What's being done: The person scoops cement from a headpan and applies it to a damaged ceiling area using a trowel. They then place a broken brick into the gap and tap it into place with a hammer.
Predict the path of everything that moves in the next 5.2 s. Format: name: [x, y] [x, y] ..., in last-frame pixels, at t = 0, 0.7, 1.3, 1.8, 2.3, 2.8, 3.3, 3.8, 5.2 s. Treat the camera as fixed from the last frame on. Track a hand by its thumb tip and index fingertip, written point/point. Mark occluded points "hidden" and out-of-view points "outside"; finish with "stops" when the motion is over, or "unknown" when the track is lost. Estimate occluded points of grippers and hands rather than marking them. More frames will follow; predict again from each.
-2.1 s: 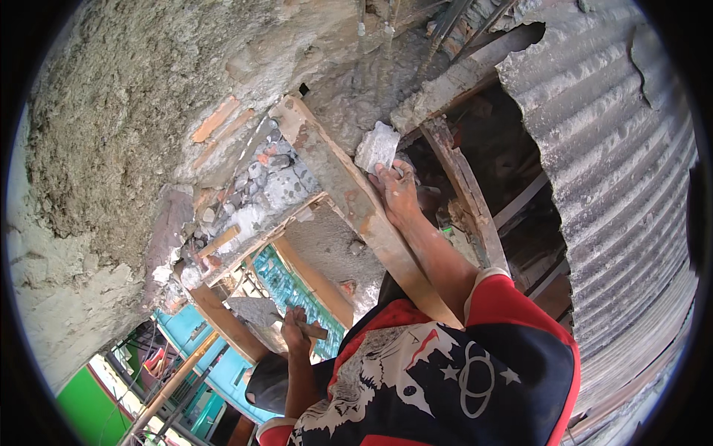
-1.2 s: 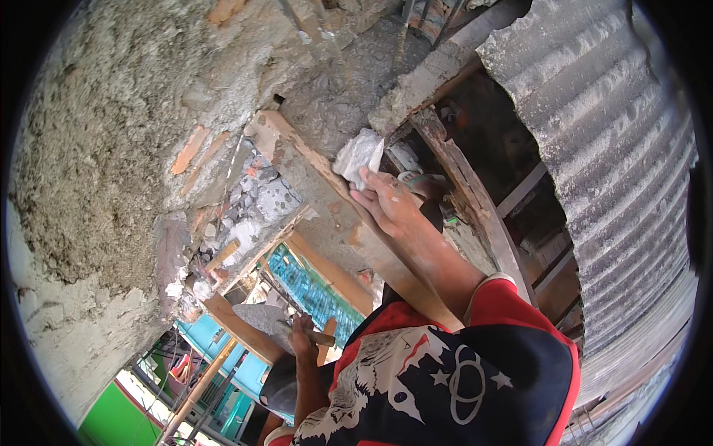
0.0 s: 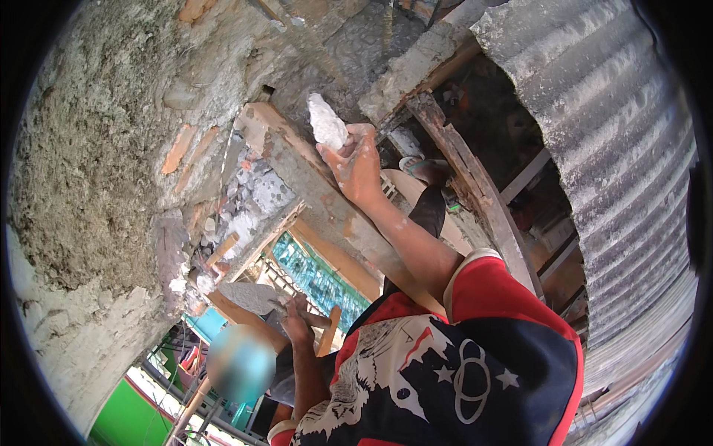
metal trowel with wooden handle: [263, 300] [260, 297] [255, 299] [274, 350] [266, 320] [273, 325] [277, 326] [282, 323] [288, 312]
pale grey concrete chunk: [326, 123] [313, 108] [296, 99] stops
claw hammer with wooden handle: [222, 250] [222, 250] [222, 250] [222, 246] [337, 138] [362, 129] [385, 141] [365, 128] [416, 141]
left hand: [289, 300]/[298, 295] [287, 295]/[297, 292] [279, 299]/[296, 300] [289, 344]/[301, 343] [288, 315]/[303, 320] [293, 319]/[309, 322] [298, 320]/[314, 324] [305, 320]/[315, 317] [308, 309]/[322, 315]
right hand: [324, 146]/[341, 133] [337, 108]/[322, 82] [269, 249]/[263, 242] [243, 250]/[239, 245] [397, 182]/[398, 171] [402, 156]/[410, 143] [404, 166]/[411, 166] [400, 161]/[411, 154] [410, 176]/[415, 163]

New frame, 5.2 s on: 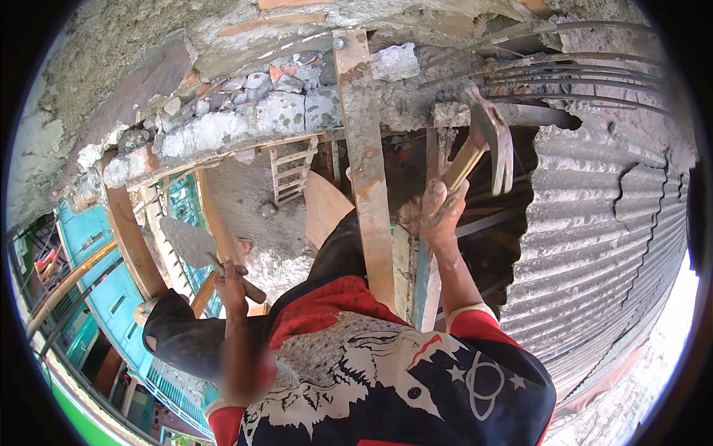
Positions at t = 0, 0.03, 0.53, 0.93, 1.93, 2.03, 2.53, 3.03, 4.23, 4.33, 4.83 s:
metal trowel with wooden handle: [202, 250] [201, 249] [199, 253] [198, 251] [188, 256] [182, 267] [184, 260] [189, 259] [195, 253] stops
pale grey concrete chunk: [394, 62] [394, 62] [394, 62] [394, 62] [394, 62] [394, 62] [389, 60] [375, 56] [390, 107] [390, 103] [389, 100]
claw hammer with wooden handle: [468, 158] [463, 163] [420, 138] [418, 137] [225, 131] [220, 124] [241, 104] stops
left hand: [226, 257]/[238, 269] [226, 257]/[238, 270] [225, 259]/[236, 274] [225, 258]/[237, 273] [217, 259]/[233, 268] [209, 266]/[225, 272] [209, 259]/[225, 267] [214, 260]/[225, 273] [222, 262]/[233, 276] stops
right hand: [431, 178]/[437, 172] [429, 178]/[435, 171] [414, 167]/[421, 161] [413, 164]/[423, 162] [255, 136]/[248, 122] [249, 128]/[243, 118] [386, 51]/[392, 49] [375, 67]/[387, 74] [398, 122]/[400, 126] [399, 120]/[399, 122] [393, 116]/[384, 121]

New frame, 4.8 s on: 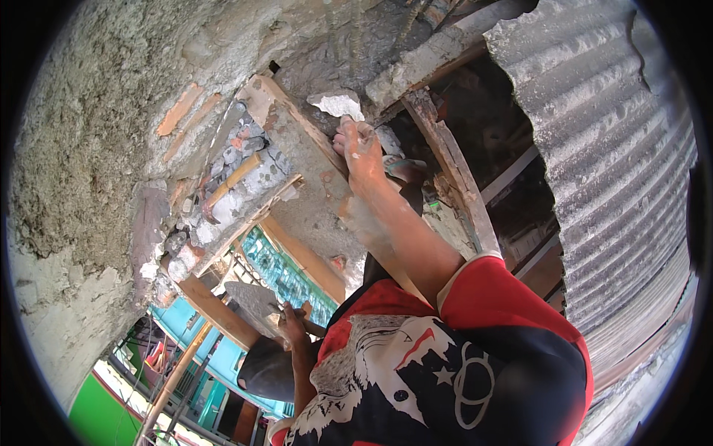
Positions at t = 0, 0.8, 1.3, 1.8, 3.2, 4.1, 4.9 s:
right hand: [345, 120]/[348, 124] [347, 101]/[344, 109] [330, 110]/[352, 119] [352, 112]/[345, 115] [347, 106]/[332, 86] [354, 111]/[331, 73] [348, 92]/[337, 64]

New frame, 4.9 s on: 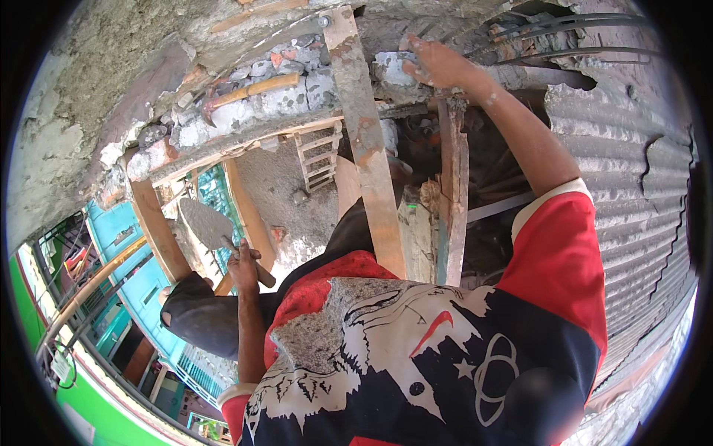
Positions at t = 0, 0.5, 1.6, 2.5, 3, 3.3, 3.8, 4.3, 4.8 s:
pale grey concrete chunk: [396, 68] [391, 68] [398, 86] [396, 88] [394, 83] [391, 80] [377, 79] [368, 77] [379, 81]
left hand: [241, 240]/[254, 254] [244, 240]/[256, 254] [244, 242]/[256, 257] [245, 243]/[256, 260] [245, 242]/[256, 258] [245, 242]/[256, 259] [240, 252]/[249, 270] [235, 246]/[242, 265] [243, 249]/[252, 268]
right hand: [406, 69]/[409, 42] [416, 87]/[404, 66] [418, 96]/[408, 69] [418, 97]/[412, 76] [415, 91]/[411, 68] [413, 90]/[405, 66] [397, 81]/[385, 66] [390, 75]/[381, 73] [404, 79]/[390, 62]

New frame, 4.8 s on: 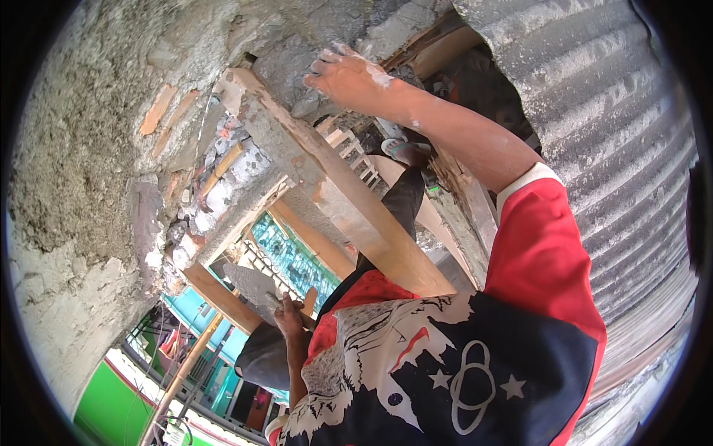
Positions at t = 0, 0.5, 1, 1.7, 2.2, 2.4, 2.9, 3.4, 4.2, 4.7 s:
metal trowel with wooden handle: [261, 290] [263, 287] [227, 267] [180, 215] [181, 209] stops
pale grey concrete chunk: [309, 103] [318, 99] [316, 95] [316, 95] [316, 95] [316, 95] [319, 92] [318, 95] [339, 88] [309, 83]
left hand: [284, 294]/[299, 307] [286, 291]/[301, 302] [244, 258]/[261, 257] [237, 306]/[248, 291] [228, 302]/[234, 291] [226, 297]/[231, 288] [239, 290]/[246, 286] [242, 289]/[249, 283] [247, 283]/[251, 281] [218, 206]/[217, 202]
right hand: [328, 87]/[305, 80] [340, 86]/[321, 72] [292, 286]/[287, 253] [201, 203]/[194, 197] [251, 206]/[226, 186] [328, 193]/[320, 163] [341, 76]/[352, 89] [339, 82]/[352, 85] [359, 67]/[357, 75] [360, 67]/[347, 83]

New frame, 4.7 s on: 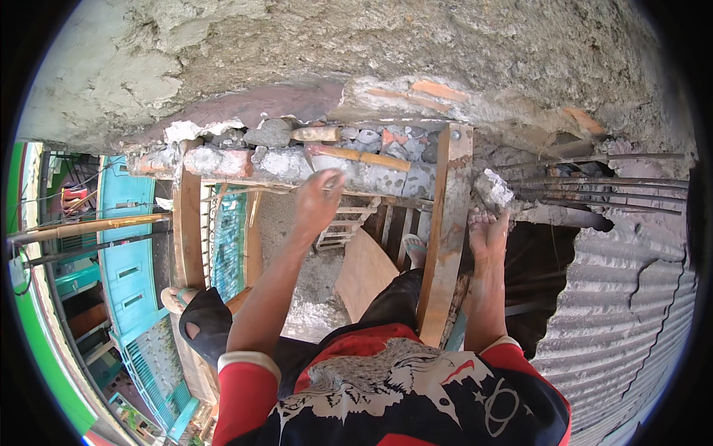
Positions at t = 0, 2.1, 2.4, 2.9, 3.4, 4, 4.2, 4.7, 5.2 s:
pale grey concrete chunk: [491, 191] [460, 201] [462, 201] [460, 193] [429, 172] hidden hidden hidden hidden
broken red brick: [392, 137] [389, 133] [396, 137] [361, 121] [296, 158] [479, 213] [482, 238] [481, 236] [515, 195]
left hand: [342, 180]/[339, 173] [383, 141]/[370, 124] [379, 148]/[373, 125] [341, 127]/[324, 111] [253, 162]/[248, 169] [466, 211]/[455, 176] [473, 247]/[479, 210] [477, 253]/[481, 219] [496, 206]/[491, 171]
right hand: [507, 206]/[486, 202] [448, 223]/[463, 216] [451, 222]/[464, 216] [456, 213]/[467, 207] [420, 170]/[421, 166] [499, 217]/[469, 204] [506, 239]/[473, 232] [506, 231]/[467, 221] [467, 251]/[471, 249]

